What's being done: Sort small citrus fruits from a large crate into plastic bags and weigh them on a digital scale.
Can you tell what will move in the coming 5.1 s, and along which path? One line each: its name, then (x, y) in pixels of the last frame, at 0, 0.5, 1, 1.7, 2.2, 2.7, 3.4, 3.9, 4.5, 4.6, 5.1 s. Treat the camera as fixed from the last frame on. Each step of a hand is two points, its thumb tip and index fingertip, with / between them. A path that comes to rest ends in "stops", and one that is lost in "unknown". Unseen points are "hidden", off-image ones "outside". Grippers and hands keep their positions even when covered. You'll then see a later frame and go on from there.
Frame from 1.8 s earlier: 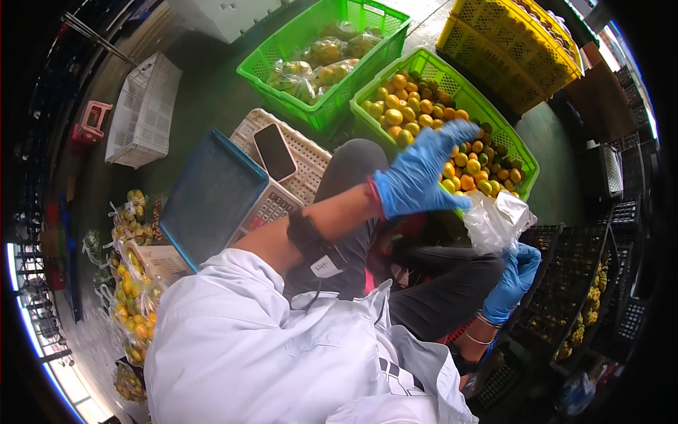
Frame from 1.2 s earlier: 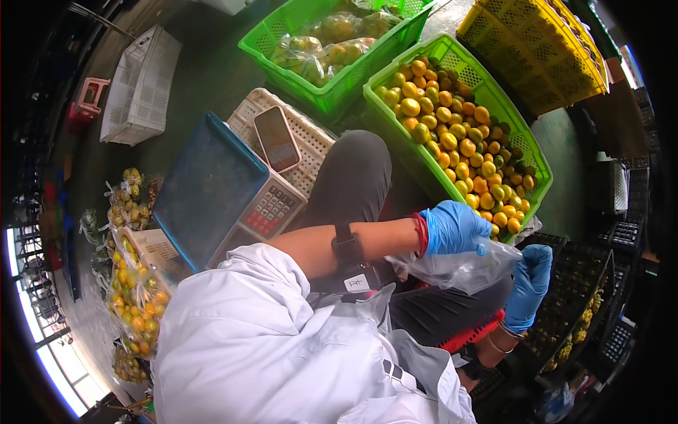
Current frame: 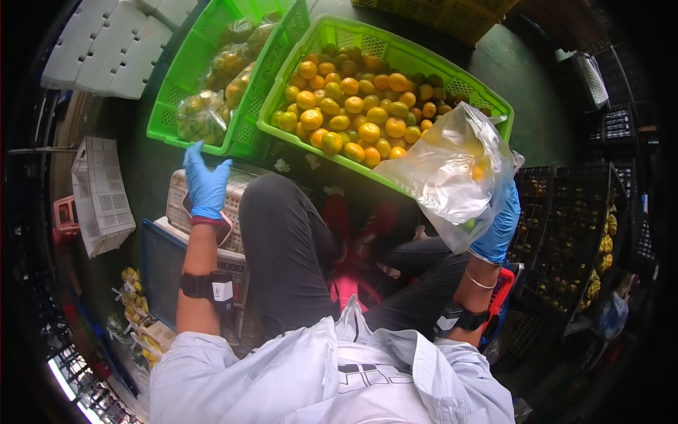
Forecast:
clear plastic bag for citrus: (456, 175) (468, 189) (416, 184) (409, 143) (414, 90) (419, 93) (409, 96) (411, 102) (419, 102) (418, 102) (410, 106)
left hand: (226, 159)/(200, 140) (204, 190)/(182, 189) (387, 175)/(391, 168) (395, 166)/(396, 164) (384, 66)/(381, 68) (411, 65)/(401, 67) (398, 70)/(391, 73) (403, 81)/(398, 76) (415, 71)/(411, 82) (415, 72)/(408, 82) (404, 73)/(406, 89)
right hand: (502, 179)/(495, 163) (487, 191)/(486, 202) (401, 205)/(397, 192) (417, 155)/(420, 152) (423, 106)/(441, 85) (439, 82)/(443, 85) (422, 93)/(431, 88) (426, 81)/(431, 88) (438, 94)/(434, 97) (437, 93)/(433, 98) (437, 92)/(428, 105)

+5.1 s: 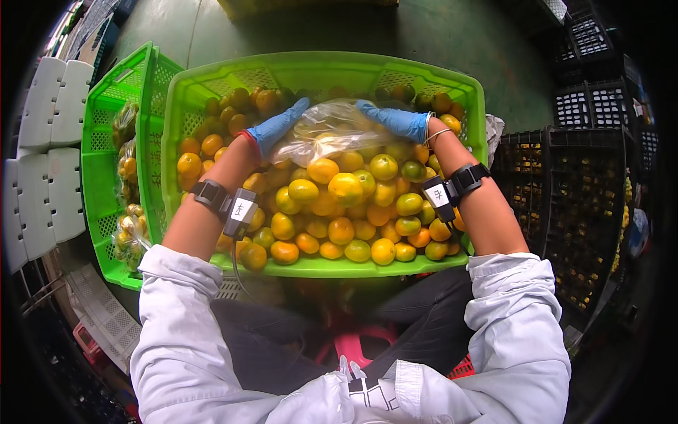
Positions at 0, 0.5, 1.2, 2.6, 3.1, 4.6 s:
clear plastic bag for citrus: (333, 131) (339, 143) (309, 111) (304, 93) (304, 111) outside
left hand: (304, 93)/(319, 106) (316, 202)/(312, 144) (296, 128)/(263, 113) (316, 125)/(289, 112) (238, 80)/(246, 84) outside
right hand: (360, 99)/(357, 113) (370, 152)/(384, 128) (323, 143)/(353, 76) (327, 105)/(368, 74) (369, 64)/(365, 85) outside

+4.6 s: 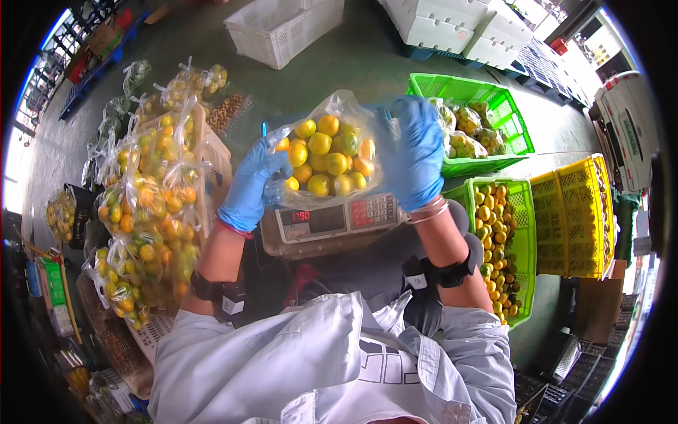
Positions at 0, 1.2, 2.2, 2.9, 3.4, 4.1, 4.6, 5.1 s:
clear plastic bag for citrus: (326, 154) (322, 155) (323, 156) (323, 156) (341, 151) (354, 160) (357, 167) (352, 166)
left hand: (284, 151)/(287, 131) (250, 147)/(258, 140) (227, 144)/(238, 154) (242, 139)/(235, 152) (389, 86)/(395, 78) (322, 100)/(341, 123) (339, 132)/(345, 138) (350, 97)/(351, 107)
right hand: (382, 118)/(387, 109) (510, 248)/(521, 236) (485, 208)/(501, 186) (311, 190)/(314, 167) (350, 169)/(343, 168) (343, 148)/(339, 142) (348, 156)/(342, 138) (380, 198)/(384, 191)

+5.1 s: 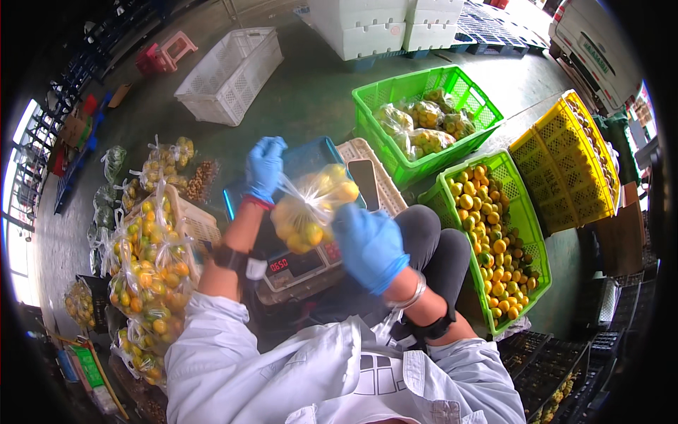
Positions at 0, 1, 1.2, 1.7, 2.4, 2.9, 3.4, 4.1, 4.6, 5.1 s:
clear plastic bag for citrus: (312, 207) (342, 190) (362, 187) (452, 128) hidden hidden hidden hidden hidden hidden
red plastic basket: hidden (497, 367) (497, 367) (432, 389) stops
large clear plastic packet: hidden hidden hidden (420, 381) (420, 381) (420, 381) (401, 361) (405, 364) (397, 365) (411, 375)
left hand: (288, 143)/(292, 153) (325, 168)/(314, 155) (350, 162)/(349, 145) (465, 99)/(465, 94) (489, 297)/(494, 297) (491, 310)/(493, 311) (486, 312)/(487, 313) (490, 313)/(491, 316) unknown
right hand: (336, 233)/(337, 226) (314, 193)/(318, 189) (316, 204)/(325, 183) (468, 382)/(465, 381) (422, 393)/(416, 395) (426, 390)/(423, 390) (388, 376)/(390, 380) (398, 365)/(398, 368) (378, 382)/(383, 384) (404, 389)/(413, 395)

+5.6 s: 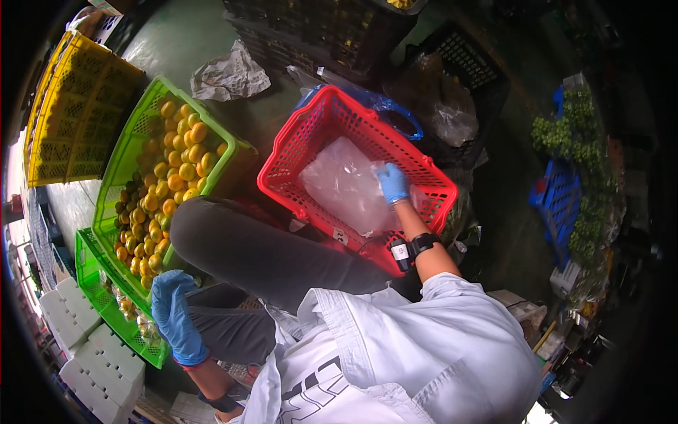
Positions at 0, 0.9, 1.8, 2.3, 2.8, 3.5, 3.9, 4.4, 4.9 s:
red plastic basket: (356, 180) (356, 180) (356, 180) (356, 180) (372, 183) stops
large clear plastic packet: (347, 185) (329, 176) (349, 181) (349, 181) (349, 181) (349, 181) (349, 181) (349, 181) hidden
left hand: (181, 285)/(182, 276) (178, 296)/(175, 283) (154, 289)/(153, 281) (124, 226)/(125, 213) (152, 196)/(155, 190) unknown
right hand: (380, 171)/(383, 170) (365, 199)/(362, 193) (422, 171)/(419, 167) (298, 178)/(305, 141) (322, 224)/(325, 205) (525, 339)/(514, 333) (554, 398)/(556, 393) unknown

